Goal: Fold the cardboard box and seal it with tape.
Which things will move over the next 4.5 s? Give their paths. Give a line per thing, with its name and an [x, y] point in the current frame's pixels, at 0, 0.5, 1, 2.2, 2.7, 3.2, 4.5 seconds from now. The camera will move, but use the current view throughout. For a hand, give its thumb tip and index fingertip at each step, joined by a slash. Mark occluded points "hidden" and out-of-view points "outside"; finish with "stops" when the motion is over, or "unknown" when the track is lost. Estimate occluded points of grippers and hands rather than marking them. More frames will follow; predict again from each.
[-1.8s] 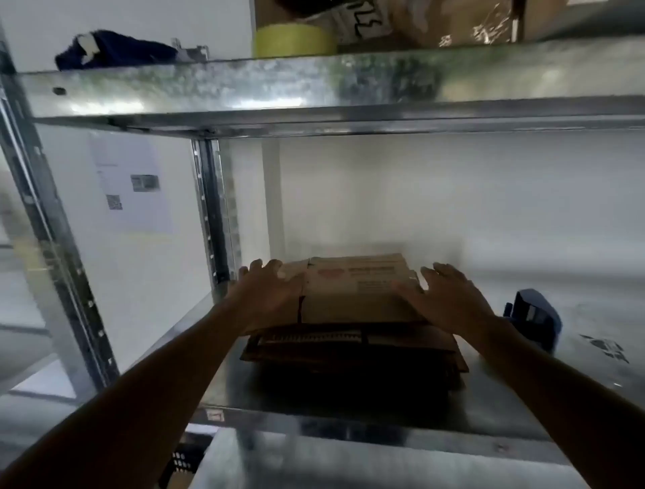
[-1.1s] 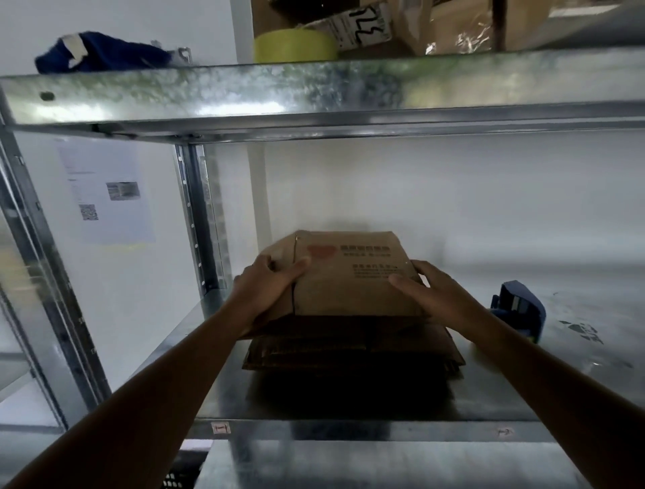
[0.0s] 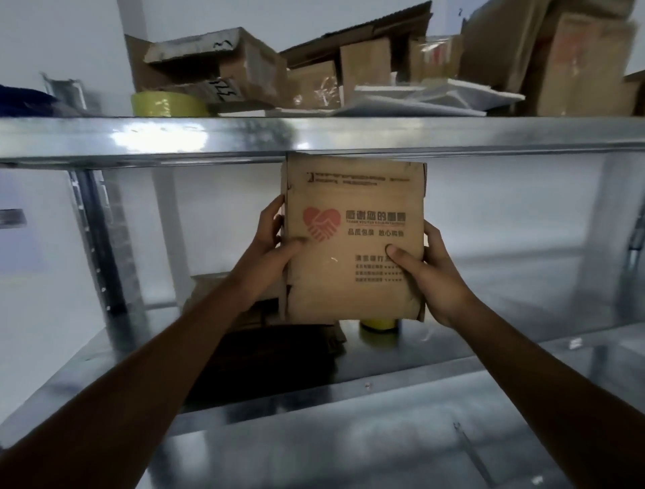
cardboard box with red heart logo: [354, 240] [483, 249] [482, 246] [511, 235] [504, 239] [496, 257] [470, 284]
left hand: [307, 243]/[290, 196] [450, 226]/[422, 198] [448, 225]/[429, 199] [489, 224]/[448, 210] [475, 234]/[449, 196] [466, 237]/[462, 226] [449, 251]/[440, 250]
right hand: [390, 250]/[405, 222] [508, 263]/[526, 220] [514, 235]/[530, 204] [549, 234]/[540, 214] [526, 234]/[556, 200] [515, 227]/[520, 222] [463, 252]/[448, 252]

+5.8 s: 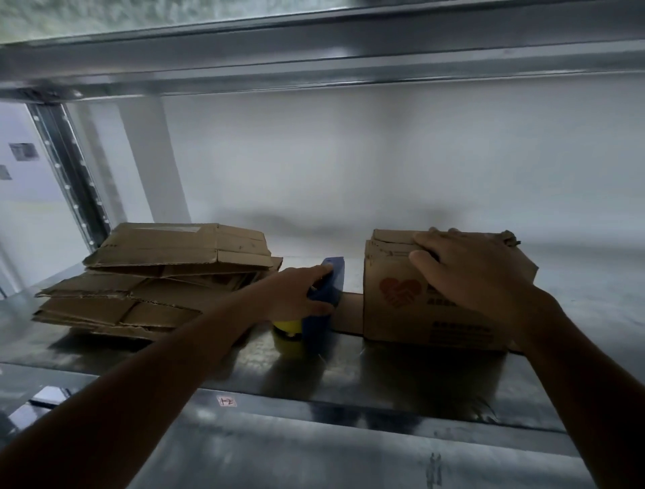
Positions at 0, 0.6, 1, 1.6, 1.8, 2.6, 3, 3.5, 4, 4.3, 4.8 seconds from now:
blue tape dispenser: [314, 305] [320, 300] [308, 277] [389, 156] [434, 173] [478, 188] [468, 198] [460, 203] stops
left hand: [330, 304]/[330, 266] [328, 299]/[321, 259] [310, 280]/[308, 251] [349, 201]/[352, 160] [375, 224]/[393, 180] [402, 239]/[416, 192] [405, 244]/[422, 199] [400, 254]/[418, 192] [398, 249]/[416, 189] [408, 227]/[415, 196] [405, 230]/[407, 197]
right hand: [417, 245]/[418, 247] [419, 244]/[416, 236] [421, 246]/[419, 246] [416, 235]/[406, 221] [453, 196]/[437, 190] [472, 209]/[459, 202] [460, 217]/[448, 215] [452, 231]/[443, 229] [454, 230]/[448, 224] stops

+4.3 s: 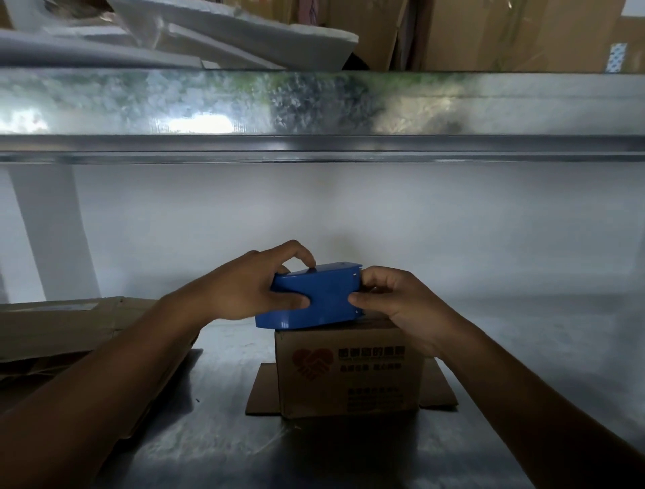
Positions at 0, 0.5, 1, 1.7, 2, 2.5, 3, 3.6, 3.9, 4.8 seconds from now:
blue tape dispenser: [311, 296] [311, 298] [314, 299] [314, 297] [314, 299] [309, 296] [316, 302] [309, 298] [307, 295] [327, 274]
left hand: [309, 300]/[314, 270] [306, 303]/[306, 271] [302, 303]/[310, 274] [293, 306]/[303, 270] [288, 309]/[298, 274] [291, 310]/[292, 285] [307, 315]/[319, 265] [303, 302]/[313, 270] [300, 298]/[312, 262] [331, 270]/[327, 263]
right hand: [353, 298]/[347, 288] [352, 301]/[347, 289] [352, 307]/[341, 278] [359, 293]/[350, 288] [356, 293]/[345, 286] [356, 303]/[351, 299] [360, 294]/[355, 300] [372, 284]/[368, 291] [355, 294]/[341, 285] [381, 285]/[374, 293]

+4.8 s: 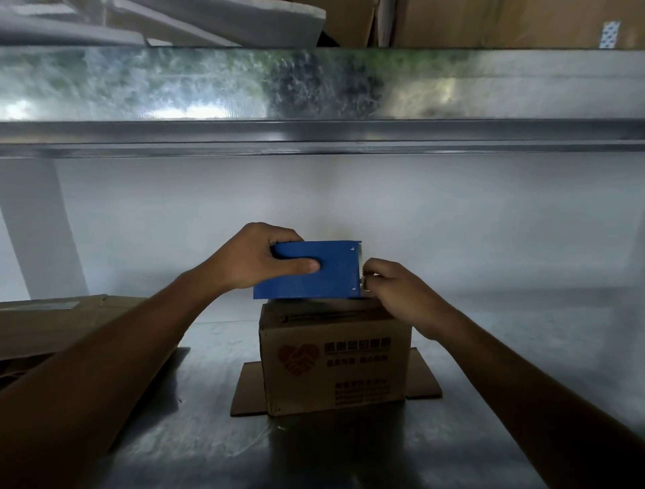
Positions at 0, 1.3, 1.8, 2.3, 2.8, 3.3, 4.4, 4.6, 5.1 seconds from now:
blue tape dispenser: [310, 269] [329, 288] [332, 289] [333, 290] [334, 290] [330, 289] [325, 280] [320, 273] [236, 271]
left hand: [313, 265]/[311, 258] [329, 292]/[338, 252] [330, 294]/[341, 254] [329, 297]/[343, 253] [330, 294]/[343, 255] [329, 295]/[339, 254] [337, 278]/[340, 247] [342, 263]/[341, 251] [262, 241]/[258, 251]
right hand: [367, 281]/[359, 288] [426, 282]/[415, 286] [419, 299]/[421, 300] [414, 308]/[411, 317] [395, 314]/[404, 317] [405, 290]/[393, 273] [343, 351]/[349, 301] [344, 347]/[351, 297] [348, 346]/[343, 284]

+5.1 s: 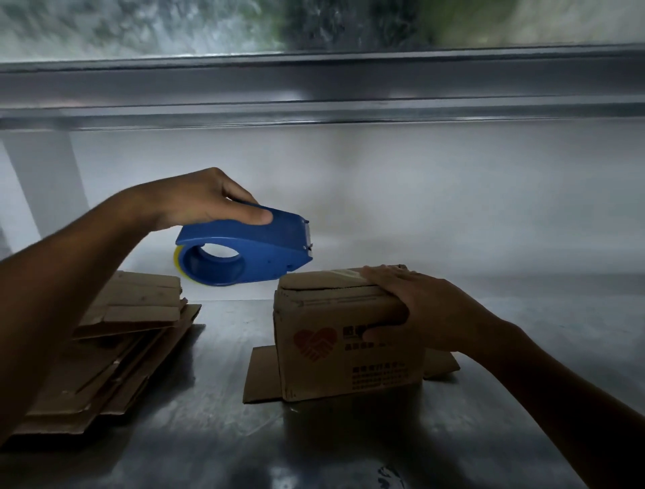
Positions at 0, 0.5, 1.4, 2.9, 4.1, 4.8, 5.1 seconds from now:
cardboard box with red heart logo: [350, 336] [350, 336] [350, 336] [350, 336] [350, 336] [331, 321] [336, 323]
blue tape dispenser: [245, 248] [223, 272] [213, 280] [185, 305] [163, 303] [177, 294] [190, 293]
left hand: [272, 216]/[268, 227] [246, 237]/[248, 245] [230, 241]/[234, 251] [205, 264]/[209, 277] [211, 287]/[195, 289] [190, 276]/[206, 262] [199, 276]/[213, 258]
right hand: [363, 330]/[360, 264] [363, 333]/[351, 275] [312, 334]/[308, 273] [273, 337]/[274, 277] [276, 334]/[276, 276] [301, 301]/[298, 295] [299, 302]/[305, 290]

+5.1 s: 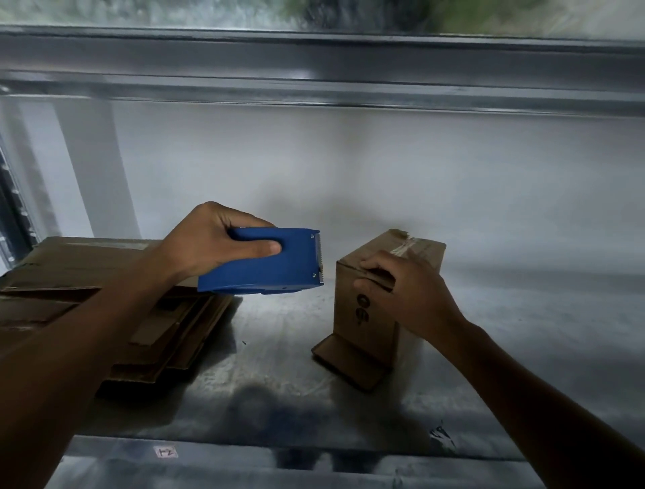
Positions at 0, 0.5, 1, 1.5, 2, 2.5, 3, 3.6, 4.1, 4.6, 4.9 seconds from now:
cardboard box with red heart logo: [385, 300] [384, 306] [402, 305] stops
blue tape dispenser: [263, 261] [290, 259] [320, 258] [330, 259] [332, 256] [330, 254] [323, 255] [297, 250] [309, 241] [315, 245] [315, 247]
left hand: [273, 246]/[282, 230] [295, 249]/[304, 225] [327, 250]/[328, 214] [335, 254]/[333, 214] [329, 272]/[332, 225] [324, 265]/[323, 223] [317, 259]/[317, 218] [298, 248]/[302, 223] [321, 217]/[321, 224] [330, 217]/[324, 232] [330, 219]/[324, 234]
right hand: [356, 278]/[359, 267] [377, 283]/[363, 264] [405, 244]/[380, 234] [387, 263]/[377, 250] [397, 259]/[396, 250] [387, 261]/[378, 255] [397, 249]/[390, 249] [450, 255]/[450, 269] [449, 263]/[449, 274] [446, 275]/[442, 285] [447, 279]/[442, 288]

